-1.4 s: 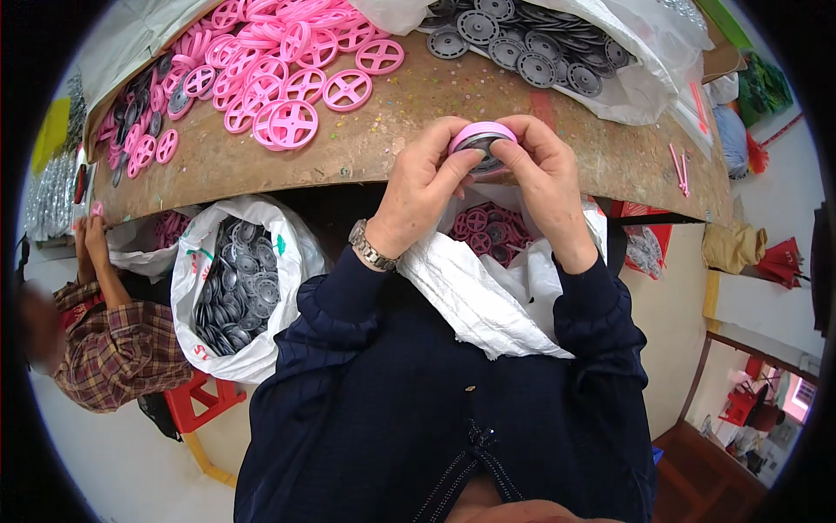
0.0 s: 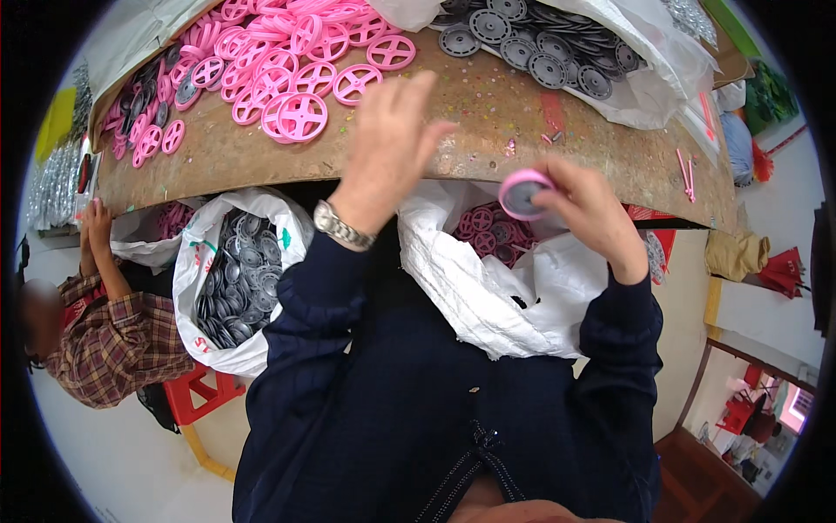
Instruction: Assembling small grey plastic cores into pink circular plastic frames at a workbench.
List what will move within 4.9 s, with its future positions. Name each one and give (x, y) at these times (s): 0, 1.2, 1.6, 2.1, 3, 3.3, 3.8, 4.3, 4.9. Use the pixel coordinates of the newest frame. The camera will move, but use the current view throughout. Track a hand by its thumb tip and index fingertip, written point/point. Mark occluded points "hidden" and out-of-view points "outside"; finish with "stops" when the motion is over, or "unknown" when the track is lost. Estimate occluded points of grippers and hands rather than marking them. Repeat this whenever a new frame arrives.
pink circular frame: (357, 85) (429, 104) (458, 122) (473, 134) (484, 150) (483, 147) (492, 159) (505, 182) hidden
grey plastic core: (547, 71) (546, 74) (530, 87) (480, 134) (482, 159) (483, 151) (491, 166) (505, 185) hidden
left hand: (443, 125)/(431, 74) (379, 80)/(437, 85) (472, 138)/(439, 83) (440, 106)/(485, 112) (476, 142)/(476, 140) (480, 164)/(478, 131) (485, 176)/(489, 138) (473, 175)/(464, 117) (322, 116)/(286, 78)
right hand: (544, 198)/(537, 178) (549, 72)/(568, 64) (547, 85)/(545, 89) (498, 128)/(502, 124) (494, 155)/(494, 139) (497, 148)/(495, 136) (495, 156)/(489, 147) (514, 174)/(507, 166) (527, 191)/(523, 177)

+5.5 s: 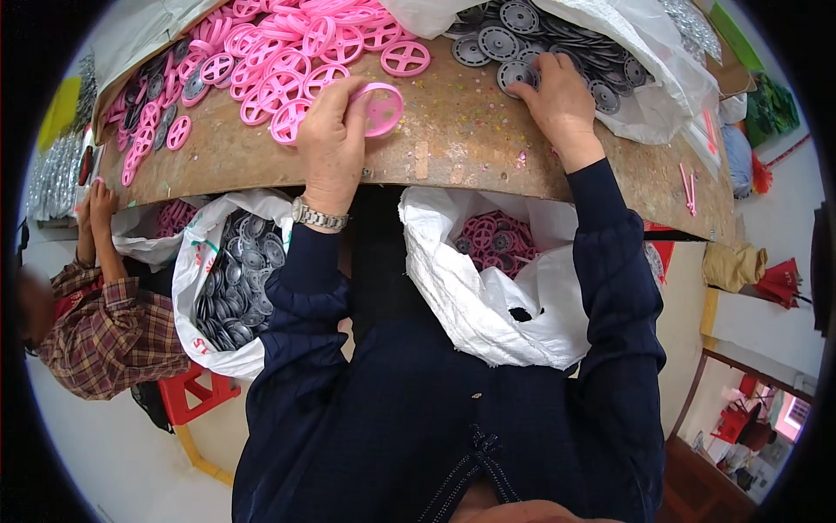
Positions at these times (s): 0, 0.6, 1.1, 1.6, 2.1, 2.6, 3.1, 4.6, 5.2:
pink circular frame: (375, 110) (447, 122) (482, 131) (487, 148) (486, 149) (494, 159) (532, 226) hidden hidden
grey plastic core: (516, 78) (475, 123) (484, 136) (488, 156) (485, 153) (494, 164) (532, 232) hidden hidden
pink circular frame: (405, 59) (405, 59) (405, 59) (405, 59) (405, 59) (405, 59) (405, 59) (436, 86) (450, 102)
left hand: (364, 98)/(362, 83) (432, 95)/(438, 92) (464, 128)/(472, 113) (474, 151)/(481, 139) (477, 163)/(479, 126) (481, 172)/(486, 129) (438, 101)/(430, 71) (454, 104)/(432, 53) (467, 127)/(430, 53)
right hand: (514, 83)/(538, 69) (486, 122)/(494, 121) (498, 133)/(504, 108) (498, 154)/(493, 136) (493, 149)/(493, 138) (492, 158)/(489, 144) (534, 232)/(532, 213) (486, 54)/(506, 35) (529, 38)/(529, 40)

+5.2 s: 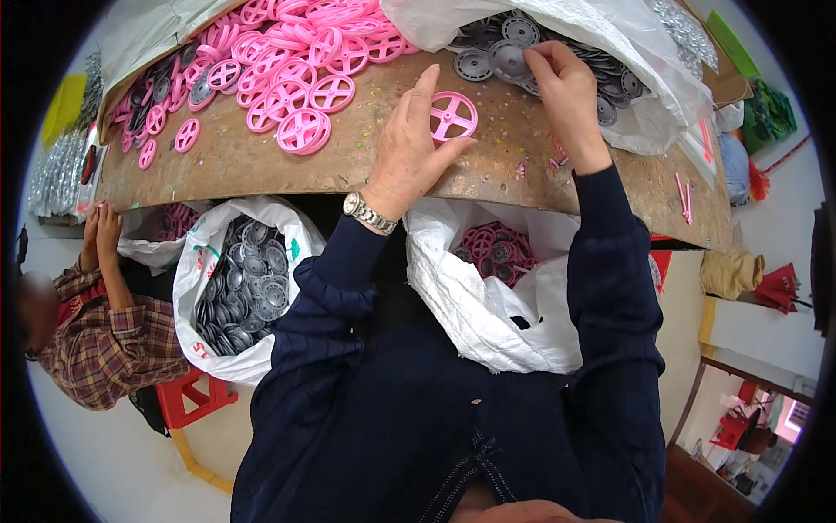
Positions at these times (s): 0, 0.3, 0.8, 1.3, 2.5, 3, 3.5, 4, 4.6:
pink circular frame: (451, 116) (463, 132) (478, 137) (482, 146) (488, 155) (499, 169) (528, 256) hidden hidden
grey plastic core: (511, 60) (493, 115) (490, 133) (484, 150) (488, 159) (499, 174) (530, 258) hidden hidden
pink circular frame: (303, 129) (303, 129) (303, 129) (303, 129) (303, 129) (303, 129) (303, 129) (314, 122) (443, 132)
left hand: (467, 141)/(432, 68) (480, 153)/(452, 78) (443, 107)/(495, 117) (461, 129)/(489, 132) (480, 167)/(482, 142) (489, 184)/(488, 145) (331, 131)/(286, 97) (334, 127)/(291, 97) (453, 152)/(424, 101)
right hand: (528, 53)/(527, 54) (514, 100)/(510, 103) (517, 118)/(511, 118) (506, 134)/(508, 129) (499, 166)/(492, 147) (505, 174)/(499, 157) (542, 254)/(540, 238) (554, 169)/(550, 152) (536, 94)/(538, 74)

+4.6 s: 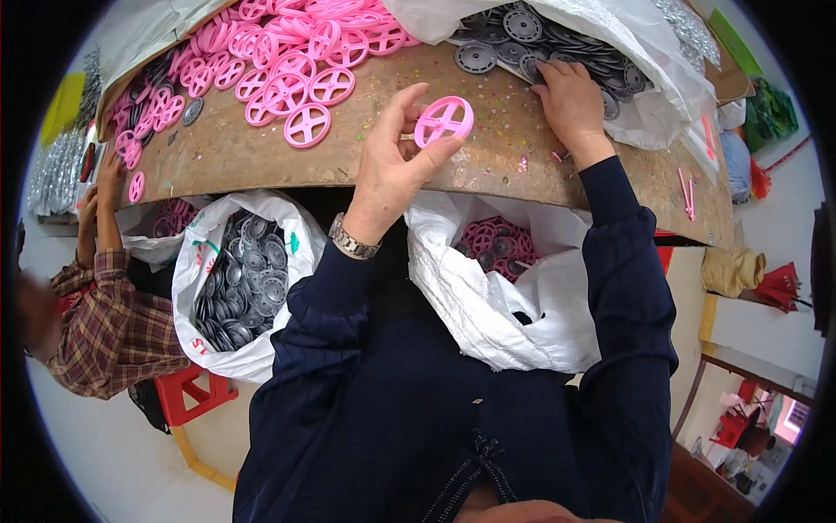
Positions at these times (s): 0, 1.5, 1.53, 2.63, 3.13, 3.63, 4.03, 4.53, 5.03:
pink circular frame: (444, 123) (485, 141) (485, 141) (491, 148) (505, 161) (529, 235) hidden hidden hidden
grey plastic core: (536, 68) (484, 150) (484, 150) (492, 151) (505, 168) (530, 242) hidden hidden hidden
pink circular frame: (307, 126) (307, 126) (307, 126) (307, 126) (307, 126) (312, 123) (315, 121) (423, 128) (466, 132)
left hand: (455, 143)/(425, 92) (446, 124)/(482, 133) (451, 127)/(482, 134) (483, 165)/(481, 128) (486, 177)/(489, 127) (383, 133)/(350, 91) (335, 126)/(296, 99) (437, 153)/(398, 85) (478, 163)/(449, 83)
right hand: (538, 87)/(540, 66) (507, 136)/(515, 132) (507, 136)/(516, 132) (506, 149)/(499, 136) (496, 161)/(498, 148) (532, 245)/(530, 222) (565, 186)/(564, 174) (558, 69)/(584, 72) (567, 63)/(578, 69)

